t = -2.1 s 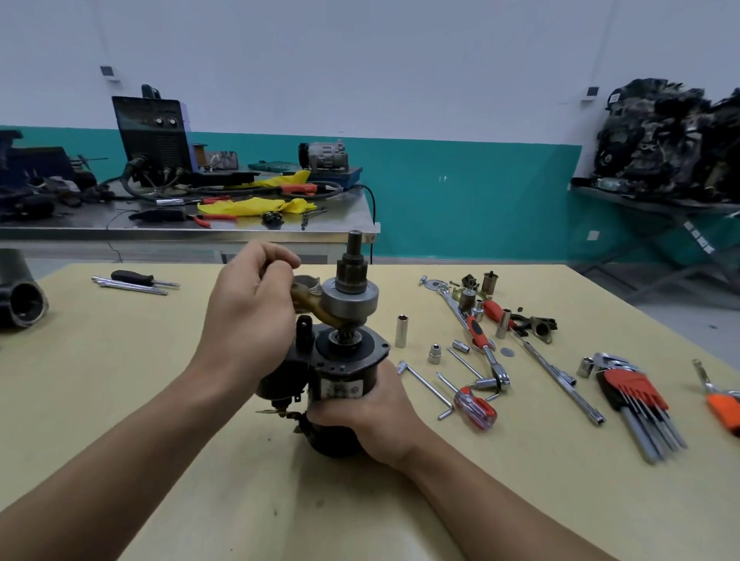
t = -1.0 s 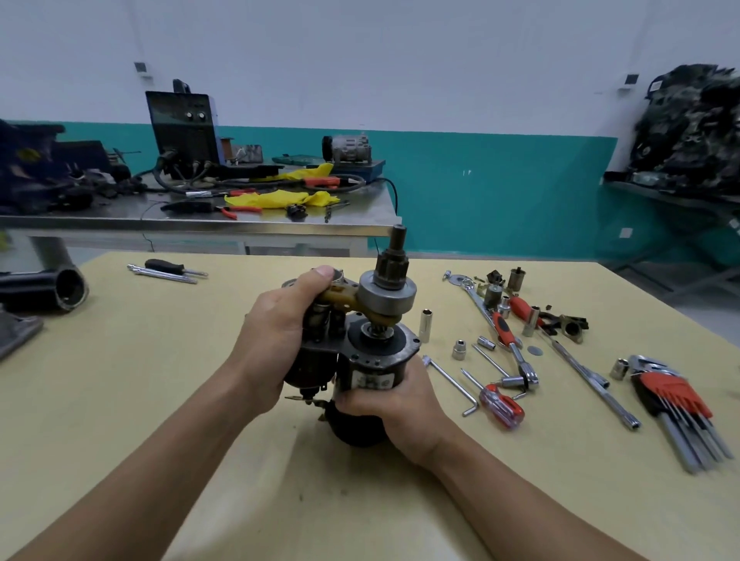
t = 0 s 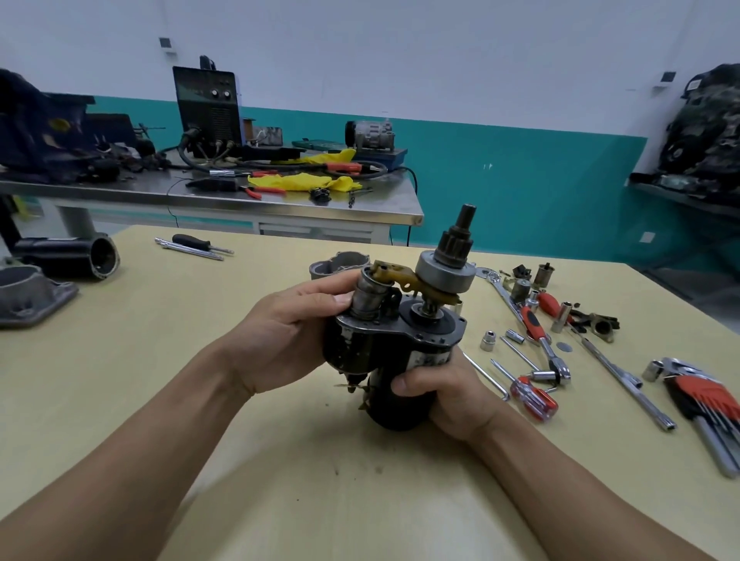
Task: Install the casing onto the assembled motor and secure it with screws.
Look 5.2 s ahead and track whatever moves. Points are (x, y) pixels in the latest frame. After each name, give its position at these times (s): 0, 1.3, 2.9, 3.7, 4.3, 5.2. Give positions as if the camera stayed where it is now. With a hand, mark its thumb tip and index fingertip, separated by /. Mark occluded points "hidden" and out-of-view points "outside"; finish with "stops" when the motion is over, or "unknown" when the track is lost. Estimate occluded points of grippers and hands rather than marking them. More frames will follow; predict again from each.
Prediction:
black starter motor assembly: (405, 345) (396, 344) (268, 310) (353, 333) stops
left hand: (354, 301)/(398, 274) (364, 274)/(370, 283) (216, 252)/(219, 259) (329, 271)/(333, 305) (339, 269)/(336, 304) (333, 266)/(334, 303)
right hand: (394, 392)/(371, 340) (409, 408)/(384, 360) (287, 280)/(282, 275) (360, 293)/(349, 292) (349, 280)/(345, 290) (359, 284)/(347, 283)

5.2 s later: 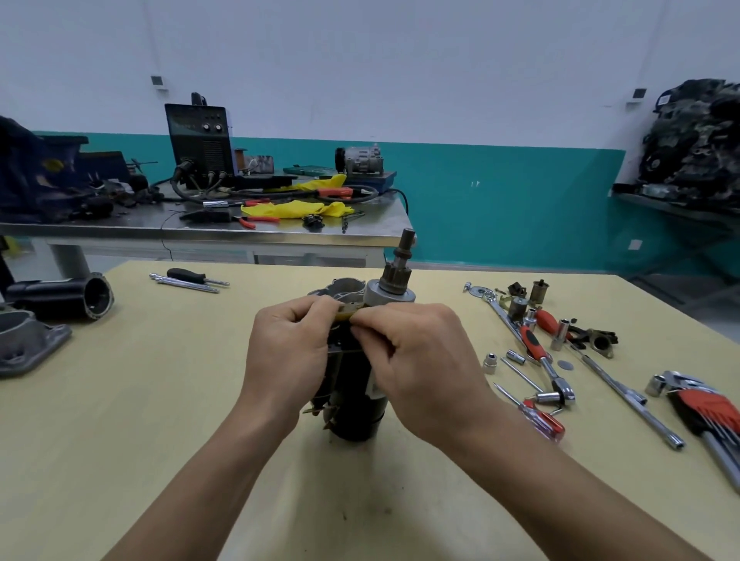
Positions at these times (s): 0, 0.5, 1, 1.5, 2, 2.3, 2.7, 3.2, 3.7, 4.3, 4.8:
black starter motor assembly: (354, 372) (352, 370) (358, 363) (359, 371) (354, 362) (374, 366) (406, 364) (404, 363) stops
gray metal motor casing: (342, 289) (342, 289) (342, 289) (342, 289) (342, 289) (342, 289) (342, 289) (342, 289) (352, 298) (339, 216) (391, 280)
left hand: (331, 301)/(334, 339) (338, 301)/(355, 324) (325, 301)/(348, 325) (319, 293)/(332, 329) (332, 325)/(336, 317) (351, 335)/(358, 326) (388, 339)/(387, 330) (337, 272)/(338, 267) (346, 311)/(320, 301) (336, 240)/(349, 194) (351, 322)/(360, 320)
right hand: (358, 319)/(346, 318) (361, 325)/(368, 328) (346, 330)/(363, 282) (341, 324)/(359, 287) (332, 402)/(350, 316) (352, 395)/(354, 347) (392, 389)/(392, 345) (390, 380)/(395, 340) (386, 382)/(394, 333) (384, 381)/(390, 329) (386, 381)/(391, 342)

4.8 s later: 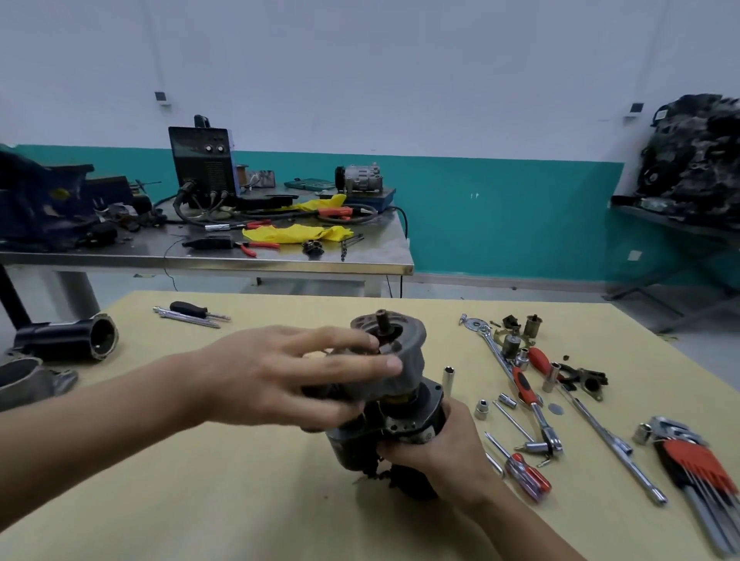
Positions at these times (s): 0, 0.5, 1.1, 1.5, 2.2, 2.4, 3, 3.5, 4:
black starter motor assembly: (391, 428) (397, 430) (415, 427) (406, 441) (412, 441) (401, 439) (408, 427) (406, 429) (410, 421)
gray metal motor casing: (382, 353) (393, 370) (416, 370) (405, 383) (408, 382) (403, 383) (407, 372) (398, 375) (411, 378)
left hand: (343, 397)/(351, 399) (350, 402)/(336, 379) (406, 405)/(403, 347) (391, 414)/(384, 351) (399, 424)/(385, 360) (398, 468)/(392, 352) (406, 426)/(429, 328) (390, 432)/(421, 331) (412, 430)/(435, 331)
right hand: (378, 445)/(383, 403) (389, 448)/(394, 403) (392, 434)/(398, 395) (387, 443)/(396, 394) (390, 444)/(398, 395) (383, 446)/(397, 400) (374, 441)/(398, 393) (373, 445)/(396, 393) (385, 445)/(398, 395)

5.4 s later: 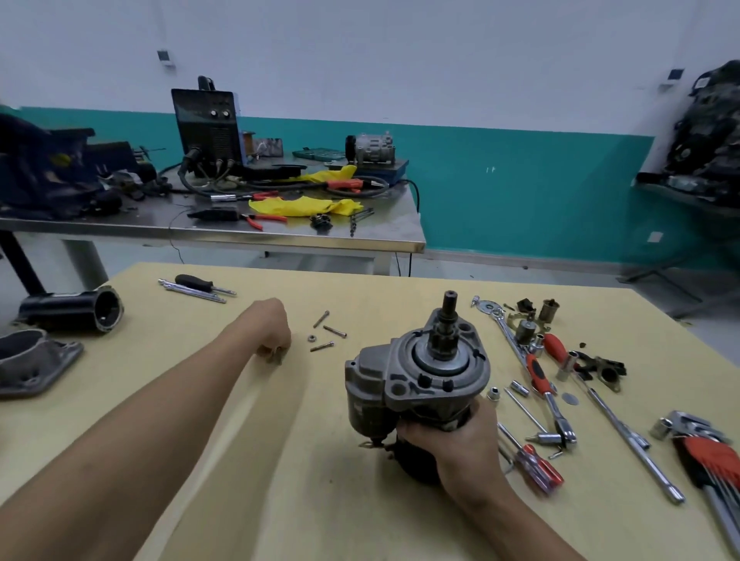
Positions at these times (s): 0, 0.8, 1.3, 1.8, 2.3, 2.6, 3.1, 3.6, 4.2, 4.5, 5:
black starter motor assembly: (422, 416) (414, 418) (401, 419) (412, 420) (415, 421) (412, 418) (412, 416) (401, 414) stops
gray metal motor casing: (422, 368) (416, 370) (401, 369) (420, 370) (427, 367) (409, 367) (411, 367) (403, 372) (397, 375) stops
silver socket-head screw: hidden hidden (331, 299) (406, 372) (407, 377) (407, 379) (410, 379) (392, 379) stops
silver socket-head screw: (309, 370) (309, 370) (309, 370) (309, 370) (309, 370) (309, 370) (380, 361) (503, 344) (480, 348) (481, 349) hidden
left hand: (279, 350)/(275, 349) (273, 364)/(280, 359) (329, 318)/(341, 288) (399, 364)/(406, 344) (406, 374)/(416, 363) (295, 328)/(308, 316) (263, 392)/(260, 391) (479, 312)/(486, 325) (472, 322)/(464, 334) (471, 331)/(477, 334) (484, 344)/(489, 341)

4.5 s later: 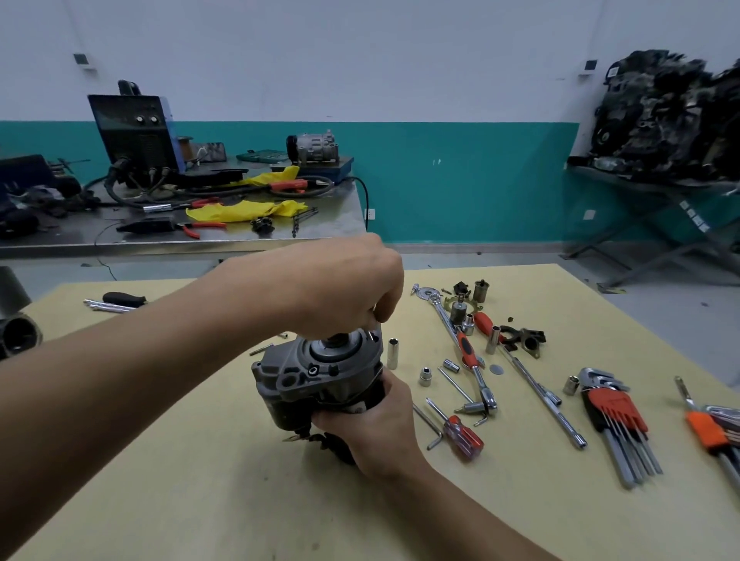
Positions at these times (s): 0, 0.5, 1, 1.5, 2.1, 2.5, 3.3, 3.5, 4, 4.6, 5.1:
black starter motor assembly: (324, 405) (322, 404) (345, 406) (375, 404) (367, 407) (365, 403) (361, 393) (342, 398) (344, 397) (340, 397) (339, 399)
gray metal motor casing: (320, 365) (316, 367) (344, 359) (390, 356) (378, 358) (378, 357) (370, 350) (340, 356) (332, 355) stops
silver socket-head screw: (312, 370) (310, 371) (344, 371) (411, 370) (393, 373) (395, 372) (385, 366) (348, 368) (337, 365) stops
silver L-shaped hex key: (428, 420) (428, 420) (428, 420) (428, 420) (428, 420) (428, 420) (428, 420) (428, 420) (428, 420) (437, 369) (449, 296)
left hand: (378, 316)/(385, 318) (392, 327)/(399, 323) (254, 260)/(264, 254) (290, 338)/(298, 330) (264, 349)/(277, 349) (354, 307)/(361, 289) (359, 453)/(335, 330) (354, 408)/(316, 341) (330, 404)/(308, 344) stops
right hand: (317, 415)/(325, 376) (312, 415)/(327, 367) (330, 416)/(337, 369) (375, 426)/(376, 367) (359, 411)/(360, 360) (358, 408)/(353, 359) (352, 404)/(355, 350) (325, 399)/(333, 347) (466, 372)/(470, 383) (420, 418)/(434, 421) (455, 314)/(434, 302)

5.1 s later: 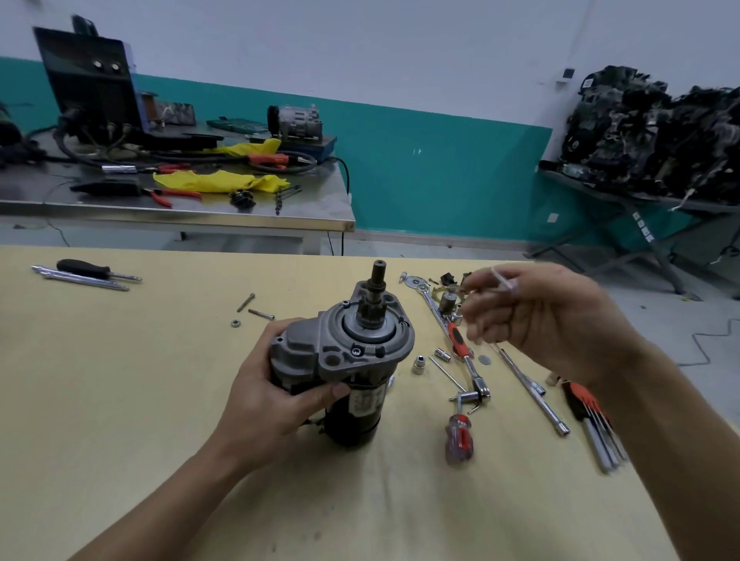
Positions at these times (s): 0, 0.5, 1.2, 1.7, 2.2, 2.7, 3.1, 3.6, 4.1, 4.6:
silver L-shaped hex key: (491, 286) (384, 294) (372, 297) (366, 297) (374, 295) (370, 296) (375, 302) (372, 306) (365, 296) (372, 305)
right hand: (486, 304)/(461, 291) (383, 277)/(369, 302) (347, 288)/(367, 309) (344, 289)/(363, 305) (338, 292)/(374, 311) (345, 293)/(363, 310) (351, 287)/(351, 314) (366, 293)/(349, 299) (359, 291)/(340, 290) (357, 285)/(340, 290)

